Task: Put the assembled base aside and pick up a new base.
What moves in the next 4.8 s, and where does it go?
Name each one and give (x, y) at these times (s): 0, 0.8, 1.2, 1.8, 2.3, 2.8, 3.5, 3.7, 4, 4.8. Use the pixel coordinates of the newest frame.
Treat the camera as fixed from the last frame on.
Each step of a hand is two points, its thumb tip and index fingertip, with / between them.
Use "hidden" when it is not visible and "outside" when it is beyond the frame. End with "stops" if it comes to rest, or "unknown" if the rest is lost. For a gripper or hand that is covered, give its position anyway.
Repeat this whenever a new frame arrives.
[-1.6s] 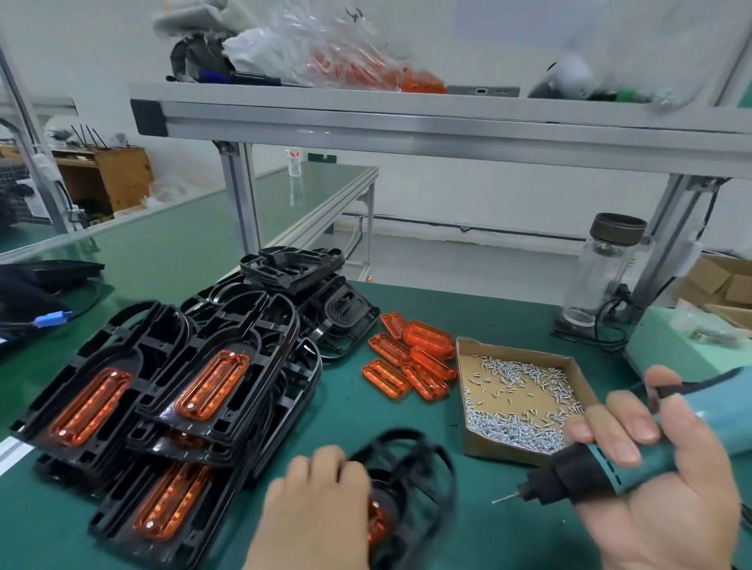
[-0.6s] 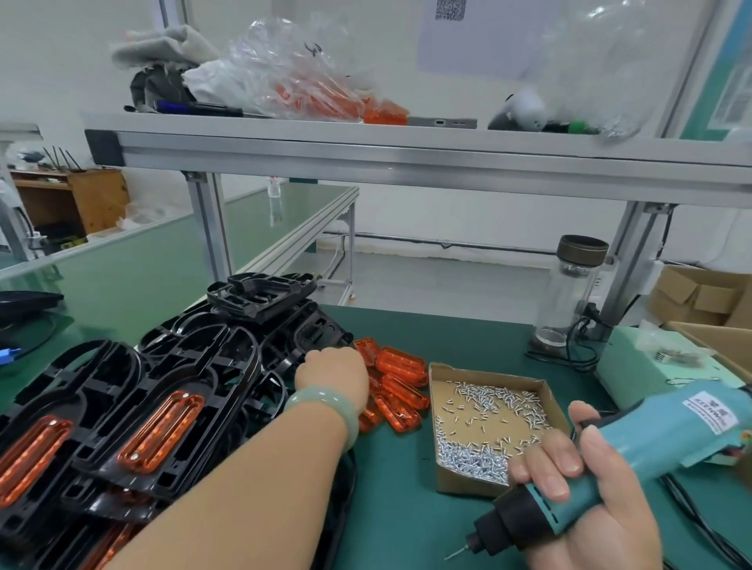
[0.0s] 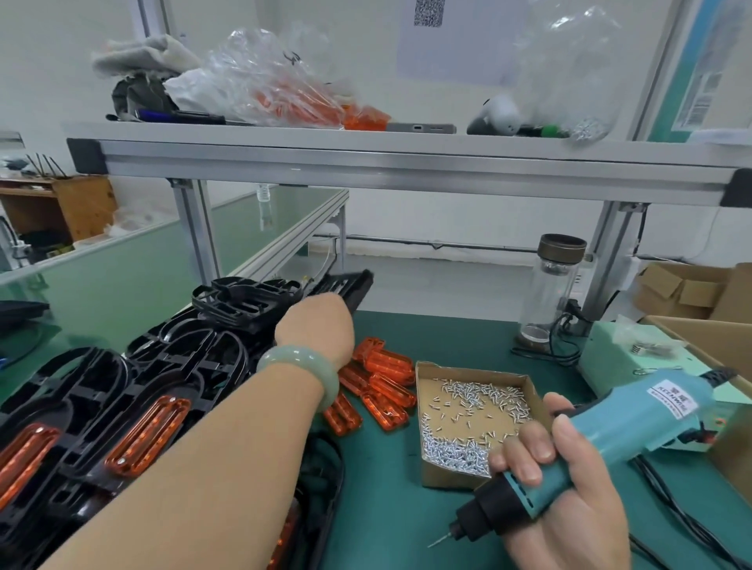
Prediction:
teal electric screwdriver: (593, 447) (609, 453) (574, 444) (574, 455) (575, 452) (573, 459) stops
black plastic base: (338, 296) (441, 569) outside outside stops
orange reflector: (341, 414) (341, 414) (341, 414) hidden hidden (385, 388) (396, 481) (391, 468) (370, 480) outside
left hand: (325, 324)/(334, 324) outside outside (383, 426)/(380, 437) (362, 402)/(331, 390) (368, 381)/(374, 374) (382, 456)/(394, 460) (380, 455)/(391, 451) (372, 457)/(400, 436) (435, 535)/(430, 525)
right hand: (557, 419)/(552, 398) (597, 409)/(589, 399) (547, 412)/(538, 400) (541, 423)/(534, 412) (537, 426)/(527, 410) (542, 425)/(532, 413) (540, 428)/(530, 415) (541, 428)/(530, 413) (541, 427)/(532, 413) (537, 430)/(527, 416)

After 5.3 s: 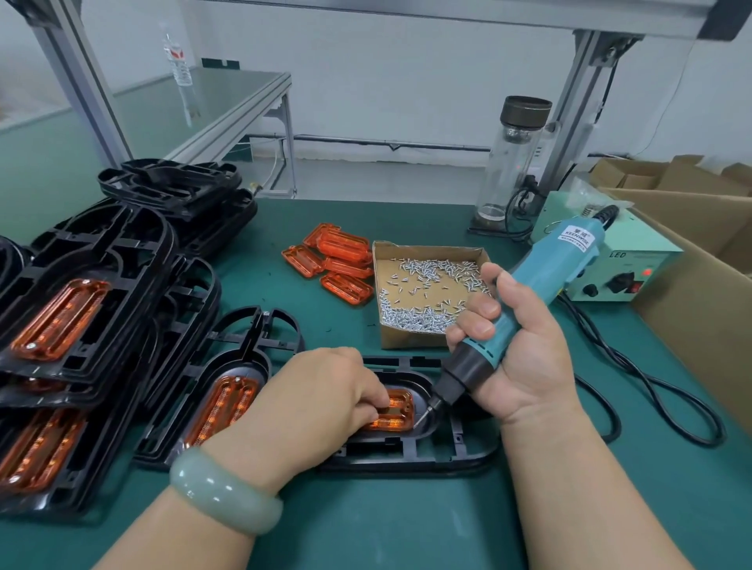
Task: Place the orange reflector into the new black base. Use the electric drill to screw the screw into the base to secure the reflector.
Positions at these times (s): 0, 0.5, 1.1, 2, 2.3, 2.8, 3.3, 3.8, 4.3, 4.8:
teal electric screwdriver: (525, 300) (532, 298) (538, 297) (533, 299) (543, 297) (545, 306) (551, 304) (567, 286) (552, 265) (535, 256)
small silver screw: hidden hidden hidden hidden (376, 361) (396, 347) (396, 351) (415, 389) (417, 400) (412, 406)
left hand: (388, 396)/(402, 386) (386, 392)/(400, 385) (402, 304)/(398, 307) (383, 283)/(395, 274) (368, 336)/(380, 338) (386, 336)/(399, 337) (389, 336)/(396, 336) (399, 396)/(408, 372) (394, 392)/(404, 381) (395, 392)/(404, 378)
right hand: (495, 276)/(485, 267) (501, 277)/(492, 266) (503, 273)/(494, 264) (503, 273)/(493, 266) (523, 260)/(522, 262) (527, 259)/(527, 271) (527, 263)/(527, 264) (521, 262)/(528, 259) (483, 269)/(492, 250) (457, 273)/(464, 252)

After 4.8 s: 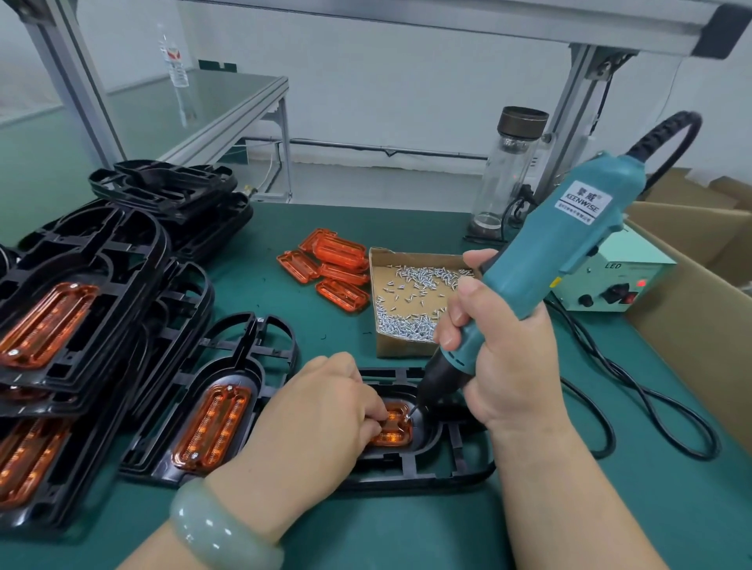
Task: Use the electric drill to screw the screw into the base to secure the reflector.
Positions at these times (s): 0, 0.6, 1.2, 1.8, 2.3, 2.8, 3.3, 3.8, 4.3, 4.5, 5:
teal electric screwdriver: (535, 268) (524, 260) (515, 257) (537, 256) (558, 287) (562, 299) (552, 301) (561, 307) (548, 316) stops
left hand: (391, 403)/(401, 388) (392, 399)/(401, 387) (393, 404)/(398, 394) (392, 400)/(399, 387) (389, 382)/(390, 392) (408, 303)/(422, 303) (419, 286)/(419, 298) (343, 323)/(351, 307) (372, 353)/(384, 356) (378, 356)/(390, 370) (380, 355)/(393, 377)
right hand: (456, 284)/(463, 263) (445, 282)/(453, 261) (432, 291)/(443, 267) (456, 278)/(450, 254) (499, 282)/(503, 266) (520, 283)/(513, 271) (511, 285)/(505, 274) (522, 281)/(521, 273) (527, 272)/(525, 284) (526, 274)/(523, 284) (521, 275)/(519, 287)

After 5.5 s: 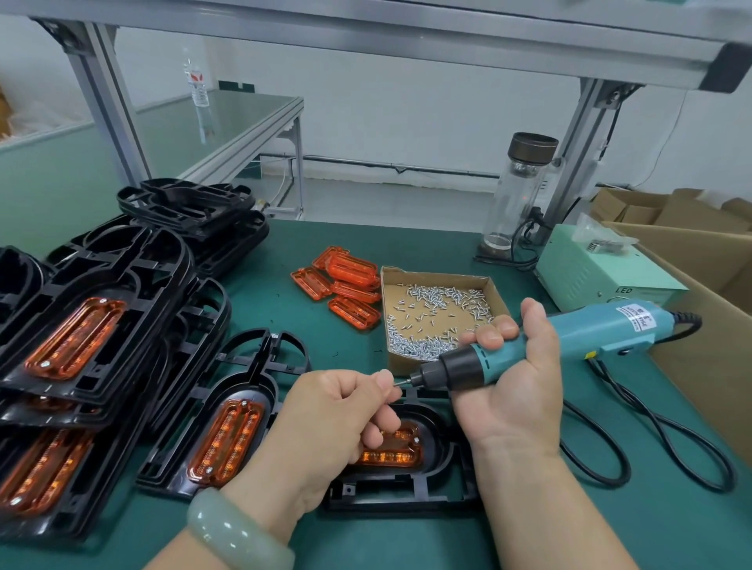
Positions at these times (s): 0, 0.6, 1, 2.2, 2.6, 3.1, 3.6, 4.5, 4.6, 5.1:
teal electric screwdriver: (555, 342) (549, 345) (553, 346) (547, 326) (528, 309) (499, 292) (483, 292) (497, 299) (501, 299) (559, 297)
small silver screw: (395, 383) (398, 382) (400, 383) (394, 426) (389, 439) hidden hidden hidden hidden (377, 447)
left hand: (387, 367)/(404, 398) (390, 363)/(408, 393) (399, 378)/(416, 391) (393, 457)/(391, 400) (394, 453)/(391, 399) (399, 455)/(393, 404) (404, 455)/(388, 425) (405, 450)/(392, 413) (406, 450)/(392, 411) (407, 451)/(395, 399)
right hand: (526, 299)/(526, 312) (522, 300)/(522, 314) (531, 301)/(528, 317) (495, 301)/(505, 296) (464, 306)/(473, 292) (415, 313)/(426, 289) (401, 330)/(408, 302) (415, 327)/(413, 299) (420, 326)/(417, 299) (487, 304)/(474, 274)

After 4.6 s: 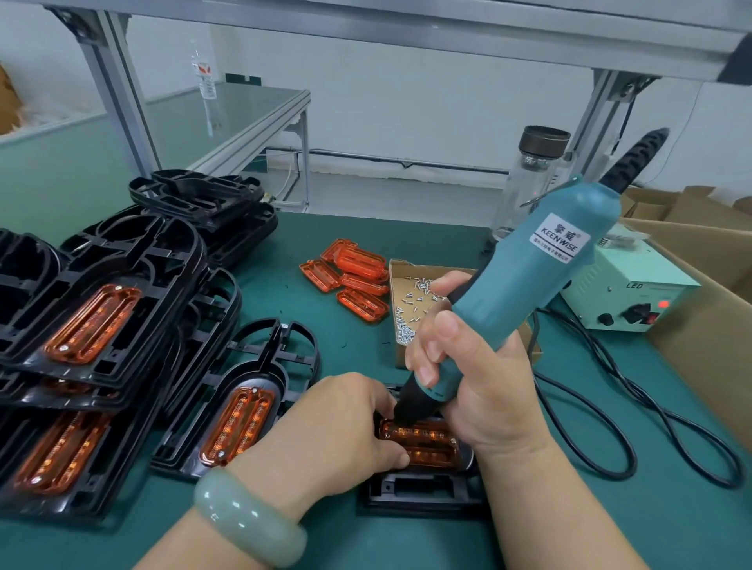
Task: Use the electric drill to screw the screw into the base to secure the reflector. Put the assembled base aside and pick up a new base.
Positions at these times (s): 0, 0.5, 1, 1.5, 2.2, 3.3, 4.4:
teal electric screwdriver: (515, 289) (574, 286) (598, 311) (600, 326) (567, 327) (533, 334) (536, 317)
black plastic base: (437, 451) (437, 451) (444, 451) (456, 444) (279, 375) (242, 376) (288, 348)
orange reflector: (419, 444) (419, 444) (421, 443) (439, 451) (281, 385) hidden (250, 391)
left hand: (415, 439)/(401, 401) (415, 440)/(404, 390) (447, 441)/(433, 373) (475, 488)/(475, 369) (341, 388)/(269, 304) (341, 357)/(279, 298) (245, 225)/(230, 205)
right hand: (433, 315)/(429, 289) (501, 293)/(487, 264) (552, 288)/(549, 271) (585, 301)/(590, 282) (550, 301)/(541, 285) (508, 315)/(495, 296) (484, 305)/(456, 278)

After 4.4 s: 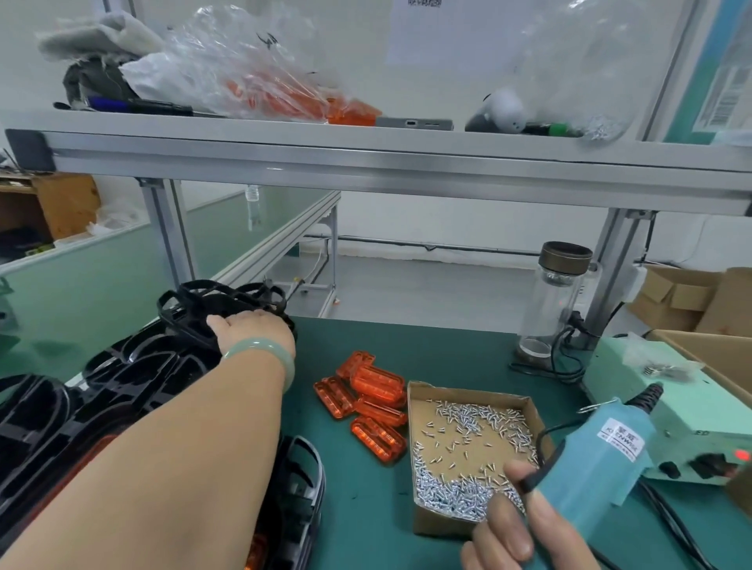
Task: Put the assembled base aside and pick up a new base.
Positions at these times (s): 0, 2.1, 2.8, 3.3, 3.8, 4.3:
teal electric screwdriver: (582, 488) (608, 541) (585, 538) (584, 536) (574, 538) (571, 529)
black plastic base: (223, 308) outside outside stops
orange reflector: (381, 413) (381, 413) (381, 413) (394, 404) (402, 400) (403, 506)
left hand: (262, 344)/(250, 322) outside (431, 523)/(420, 501) (383, 412)/(370, 408) (395, 414)/(395, 404) (403, 547)/(408, 471)
right hand: (516, 462)/(481, 425) (585, 488)/(559, 470) (557, 492)/(531, 470) (549, 497)/(521, 466) (543, 496)/(514, 466) (536, 491)/(514, 469)

